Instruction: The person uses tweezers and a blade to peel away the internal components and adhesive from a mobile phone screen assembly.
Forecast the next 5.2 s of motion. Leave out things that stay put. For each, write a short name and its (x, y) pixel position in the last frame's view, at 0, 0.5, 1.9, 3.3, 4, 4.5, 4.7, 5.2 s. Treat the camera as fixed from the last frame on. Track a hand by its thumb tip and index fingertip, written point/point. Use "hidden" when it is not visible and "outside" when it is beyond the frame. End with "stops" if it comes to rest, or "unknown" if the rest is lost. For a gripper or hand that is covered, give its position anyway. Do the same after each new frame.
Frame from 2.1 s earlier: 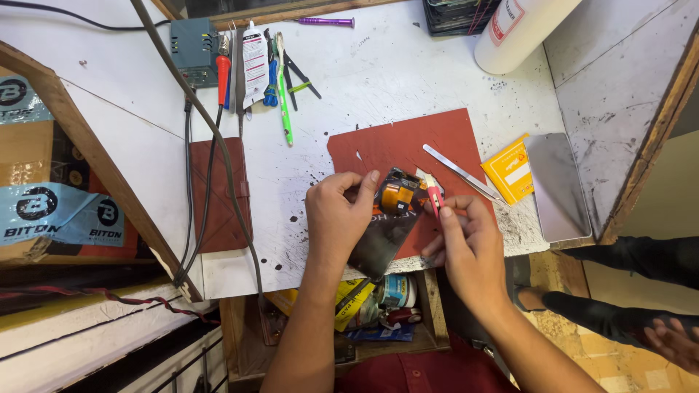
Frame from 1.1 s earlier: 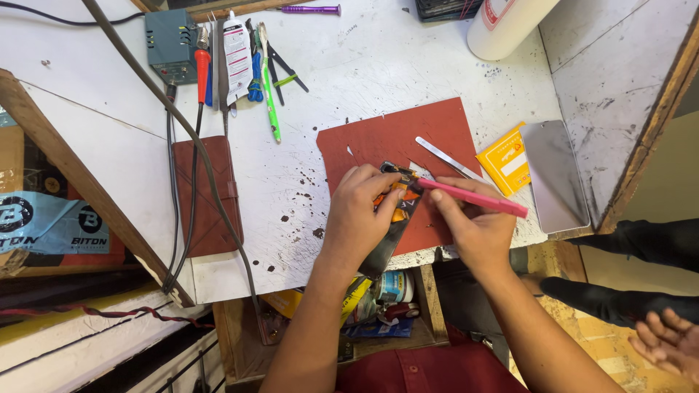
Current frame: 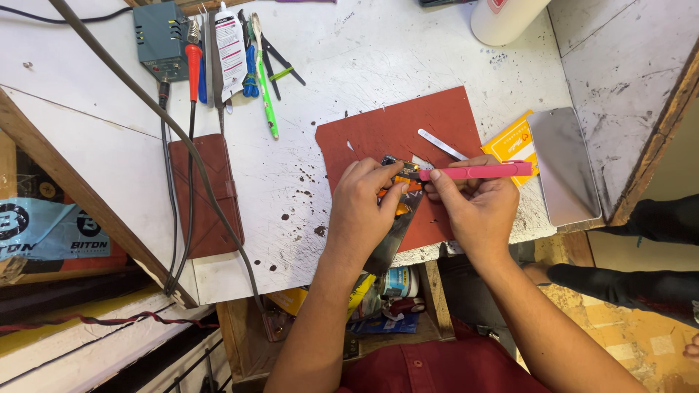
phone screen assembly with orange flex cable: (394, 223) (398, 226) (397, 232) (405, 213) stops
pink utility knife: (473, 171) (472, 163) (477, 165) (506, 177) stops
left hand: (403, 186)/(400, 165) (403, 187)/(400, 166) (404, 189)/(403, 167) (282, 152)/(293, 179) (298, 170)/(319, 166) (305, 167)/(326, 178) (300, 169)/(327, 188) (296, 171)/(325, 204)
right hand: (435, 172)/(445, 170) (438, 169)/(440, 168) (442, 169)/(445, 168) (471, 171)/(497, 177) (467, 170)/(494, 174) (463, 172)/(490, 175) stops

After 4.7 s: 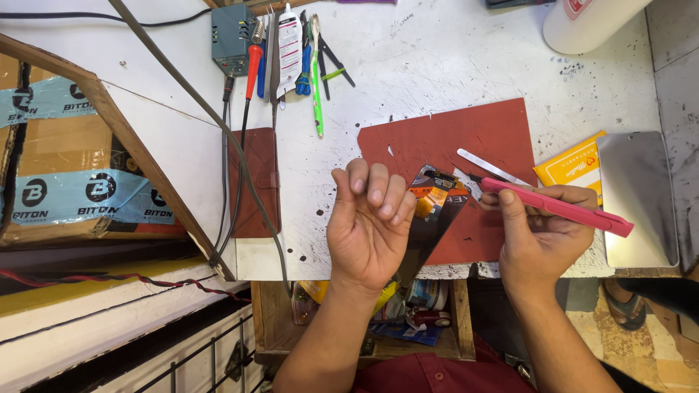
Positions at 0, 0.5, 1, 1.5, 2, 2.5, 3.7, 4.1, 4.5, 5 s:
pink utility knife: (553, 205) (554, 205) (552, 205) (551, 206) (550, 206) (524, 200) (526, 169) (535, 182) (526, 190) (527, 177)
left hand: (334, 170)/(356, 191) (331, 171)/(353, 205) (343, 171)/(363, 197) (310, 186)/(372, 155) (402, 178)/(413, 186) (446, 197)/(446, 175) stops
right hand: (508, 191)/(539, 197) (508, 188)/(538, 199) (508, 192)/(540, 198) (507, 191)/(536, 197) (507, 194)/(537, 193) (486, 192)/(508, 192) (487, 176)/(492, 178) (495, 178)/(516, 181) (485, 184)/(513, 186) (488, 178)/(516, 179)

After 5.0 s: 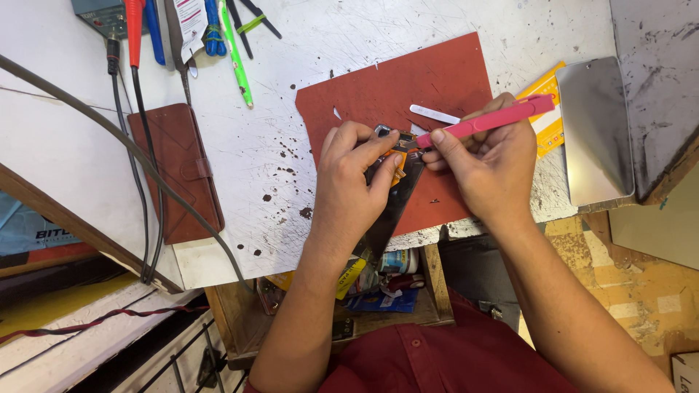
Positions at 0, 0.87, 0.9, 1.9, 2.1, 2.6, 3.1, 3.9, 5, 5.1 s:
phone screen assembly with orange flex cable: (391, 203) (391, 204) (391, 204) (394, 206) (392, 201) (391, 207) (386, 212) (375, 215) stops
pink utility knife: (483, 122) (483, 131) (483, 131) (508, 119) (506, 113) (511, 122) (508, 124) (523, 85) (524, 46) (524, 46)
metal tweezers: (450, 119) (450, 119) (450, 119) (450, 119) (450, 119) (450, 119) (450, 119) (450, 119) (493, 159) (485, 168)
left hand: (397, 157)/(397, 133) (399, 157)/(397, 132) (399, 157)/(397, 132) (401, 160)/(401, 138) (395, 157)/(405, 141) (391, 163)/(395, 164) (391, 162)/(398, 161) (395, 163)/(388, 150) (398, 164)/(392, 145) (401, 168)/(393, 145)
right hand: (441, 130)/(471, 127) (439, 133)/(469, 130) (439, 133)/(469, 131) (465, 120)/(489, 119) (462, 110)/(492, 106) (466, 121)/(495, 116) (464, 124)/(489, 120) (495, 106)/(527, 54) (470, 156)/(482, 147) (448, 163)/(472, 154)

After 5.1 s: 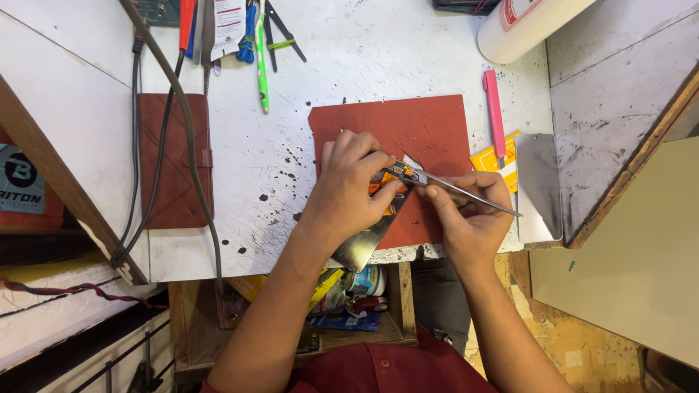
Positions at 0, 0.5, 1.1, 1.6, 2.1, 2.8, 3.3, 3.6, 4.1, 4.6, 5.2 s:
phone screen assembly with orange flex cable: (375, 222) (376, 220) (378, 219) (379, 218) (379, 218) (381, 216) (385, 213) (384, 211) (383, 215) (380, 216) (384, 211)
metal tweezers: (470, 194) (458, 204) (447, 214) (452, 215) (454, 213) (450, 218) (466, 200) (452, 190) (455, 196) stops
left hand: (396, 187)/(392, 167) (402, 186)/(392, 167) (399, 181)/(391, 163) (400, 181)/(390, 164) (400, 181)/(392, 163) (401, 177)/(393, 160) (400, 165)/(393, 159) (396, 160)/(390, 150) (395, 164)/(387, 154) (391, 162)/(383, 156) (390, 161)/(384, 155)
right hand: (436, 188)/(456, 184) (428, 191)/(434, 185) (419, 192)/(427, 189) (421, 190)/(430, 189) (423, 189)/(432, 188) (418, 190)/(426, 187) (444, 190)/(448, 182) (440, 186)/(442, 175) (438, 188)/(439, 179) (435, 190)/(435, 180) (433, 189)/(438, 183)

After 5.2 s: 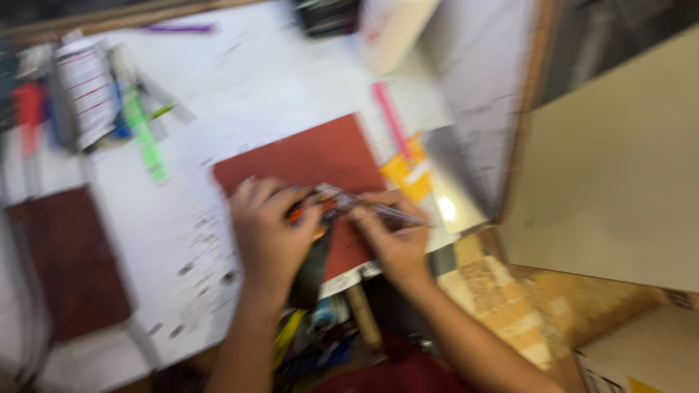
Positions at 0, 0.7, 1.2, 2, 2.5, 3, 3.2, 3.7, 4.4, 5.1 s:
phone screen assembly with orange flex cable: (317, 249) (322, 249) (322, 249) (320, 250) (321, 251) (319, 240) (320, 240) (280, 237) (273, 240) (292, 215)
metal tweezers: (384, 211) (385, 217) (383, 216) (382, 221) (381, 221) (394, 209) (392, 208) (395, 207) (397, 164) (369, 164)
left hand: (308, 200)/(301, 196) (310, 200)/(311, 195) (309, 201)/(311, 197) (309, 204)/(311, 200) (310, 204)/(311, 198) (326, 231)/(310, 200) (336, 247)/(310, 200) (299, 251)/(304, 198) (255, 270)/(253, 210) (257, 221)/(243, 202)
right hand: (359, 213)/(363, 204) (356, 212)/(360, 204) (358, 210)/(362, 202) (350, 215)/(358, 205) (351, 215)/(357, 204) (373, 202)/(379, 192) (373, 200)/(379, 190) (375, 200)/(383, 191) (388, 166)/(392, 135) (353, 175)/(361, 161)

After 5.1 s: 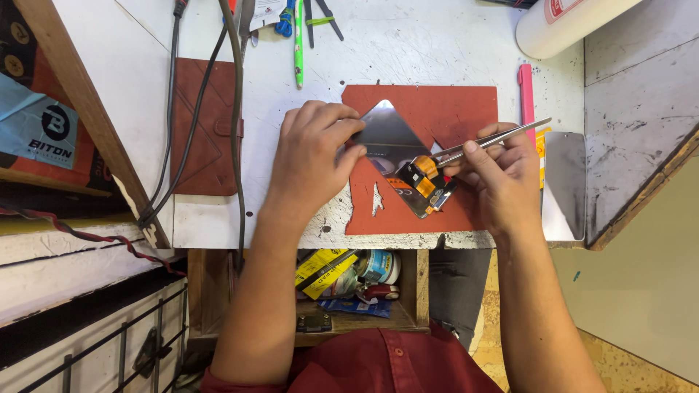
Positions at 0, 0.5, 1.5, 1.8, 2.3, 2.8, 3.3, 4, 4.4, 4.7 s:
phone screen assembly with orange flex cable: (400, 159) (402, 156) (406, 137) (409, 137) stops
metal tweezers: (491, 140) (493, 173) (542, 189) (510, 208) (492, 218) (488, 221) (488, 223) (487, 225) (485, 228) (483, 229)
left hand: (363, 152)/(361, 128) (383, 177)/(385, 171) (430, 193)/(428, 178) (430, 196)/(428, 164) (424, 197)/(419, 174) stops
right hand: (470, 145)/(482, 134) (479, 181)/(472, 186) (574, 178)/(524, 181) (510, 201)/(503, 198) (464, 205)/(473, 198) (459, 206)/(467, 202) (460, 209)/(469, 204) (457, 208)/(469, 203) stops

